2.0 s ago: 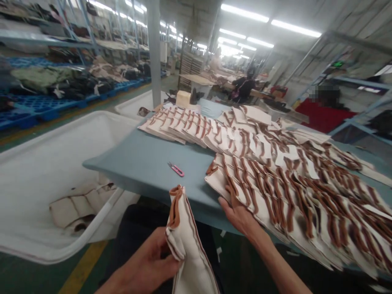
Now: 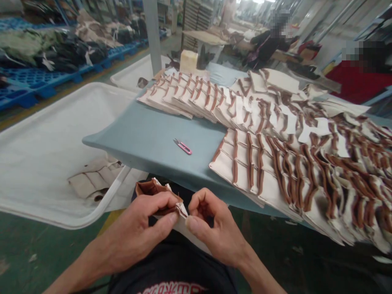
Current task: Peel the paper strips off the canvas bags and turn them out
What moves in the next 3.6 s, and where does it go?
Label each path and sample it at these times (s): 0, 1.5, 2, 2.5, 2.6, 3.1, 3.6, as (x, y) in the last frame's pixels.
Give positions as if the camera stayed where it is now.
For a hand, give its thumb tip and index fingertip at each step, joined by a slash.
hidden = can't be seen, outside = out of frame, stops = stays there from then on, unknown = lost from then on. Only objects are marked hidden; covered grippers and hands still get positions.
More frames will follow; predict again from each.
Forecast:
cream canvas bag with brown lining: (175, 216) (176, 223) (179, 234) (182, 235) (183, 235) (186, 239) (176, 228)
left hand: (173, 213)/(179, 225) (183, 213)/(181, 225) (174, 218)/(174, 236) (175, 216)/(172, 236) (177, 215)/(169, 238) (181, 214)/(170, 239) (177, 216)/(178, 225)
right hand: (179, 223)/(193, 219) (184, 215)/(189, 216) (185, 218)/(179, 218) (183, 213)/(180, 218) (184, 207)/(180, 214) (181, 198)/(184, 208) (184, 221)/(194, 233)

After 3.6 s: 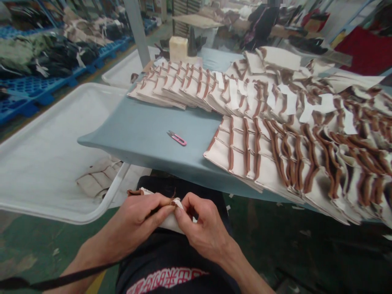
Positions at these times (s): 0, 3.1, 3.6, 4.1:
white paper strip: (219, 80) (212, 65) (208, 3) (202, 132)
right hand: (176, 210)/(186, 220) (210, 70)/(214, 67) (206, 42)/(203, 43) (200, 133)/(199, 134)

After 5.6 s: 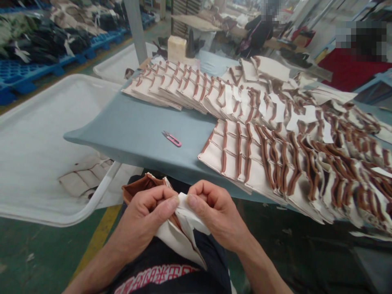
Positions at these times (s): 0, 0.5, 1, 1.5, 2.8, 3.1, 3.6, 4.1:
cream canvas bag with brown lining: (170, 229) (172, 231) (162, 223) (158, 219) (154, 225) (156, 224) (155, 222) (152, 210)
white paper strip: (191, 214) (189, 218) (185, 234) (177, 224) (171, 226) (171, 227) (173, 229) (171, 231)
left hand: (180, 197)/(176, 214) (168, 210)/(168, 202) (168, 221)/(169, 233) (169, 213)/(162, 236) (163, 210)/(162, 226) (167, 223)/(165, 226) (168, 226)/(165, 230) (162, 224)/(167, 230)
right hand: (186, 195)/(190, 205) (183, 207)/(184, 216) (181, 223)/(185, 234) (171, 217)/(181, 226) (159, 216)/(176, 224) (158, 220)/(177, 223) (163, 220)/(177, 225) (170, 212)/(174, 227)

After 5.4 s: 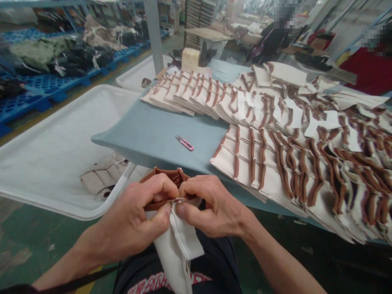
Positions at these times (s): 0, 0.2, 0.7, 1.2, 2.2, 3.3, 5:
cream canvas bag with brown lining: (171, 241) (171, 241) (171, 246) (165, 242) (167, 236) (188, 225) (185, 251)
white paper strip: (186, 235) (185, 232) (182, 237) (175, 249) (140, 255) (155, 241) (149, 264)
left hand: (167, 204)/(172, 210) (164, 201)/(175, 207) (163, 207)/(178, 211) (164, 216)/(157, 229) (139, 207)/(116, 233) (183, 199)/(189, 205) (176, 209)/(168, 225)
right hand: (179, 206)/(189, 213) (178, 207)/(185, 213) (183, 211)/(184, 214) (186, 223)/(177, 233) (178, 237)/(201, 220) (182, 213)/(207, 203) (192, 215)/(199, 226)

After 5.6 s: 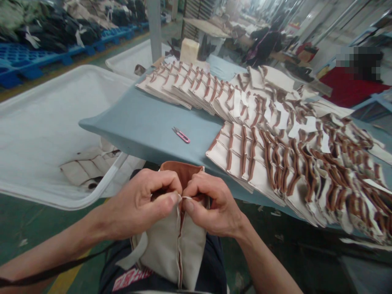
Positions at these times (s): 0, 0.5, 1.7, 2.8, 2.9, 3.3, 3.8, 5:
cream canvas bag with brown lining: (175, 233) (175, 229) (175, 231) (170, 234) (170, 234) (166, 243) (165, 224) (182, 224)
left hand: (171, 195)/(167, 208) (171, 189)/(172, 206) (164, 195)/(176, 201) (174, 199)/(160, 210) (175, 198)/(159, 209) (170, 213)/(146, 231) (126, 178)/(120, 205) (176, 183)/(175, 203)
right hand: (184, 199)/(190, 210) (179, 199)/(195, 205) (189, 202)/(191, 205) (182, 200)/(184, 210) (181, 200)/(184, 210) (165, 228)/(185, 223) (180, 198)/(198, 195) (175, 202)/(193, 193)

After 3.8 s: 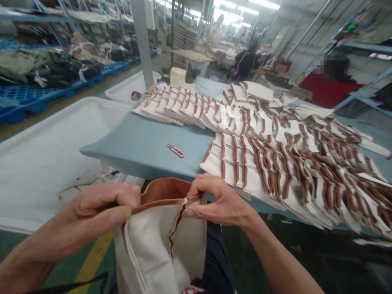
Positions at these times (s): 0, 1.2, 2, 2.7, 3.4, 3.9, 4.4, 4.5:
cream canvas bag with brown lining: (160, 238) (176, 236) (169, 240) (165, 247) (174, 234) (186, 229) (183, 235) (185, 236)
left hand: (123, 198)/(118, 225) (169, 197)/(169, 216) (164, 208)/(163, 221) (158, 210)/(152, 223) (158, 202)/(164, 211) (165, 198)/(178, 201) (172, 204)/(163, 219) (172, 206)/(161, 221)
right hand: (174, 212)/(192, 207) (169, 216)/(185, 206) (168, 212)/(178, 212) (172, 210)/(173, 212) (177, 209)/(192, 207) (183, 199)/(192, 201) (187, 212)/(198, 214) (188, 212)/(197, 214)

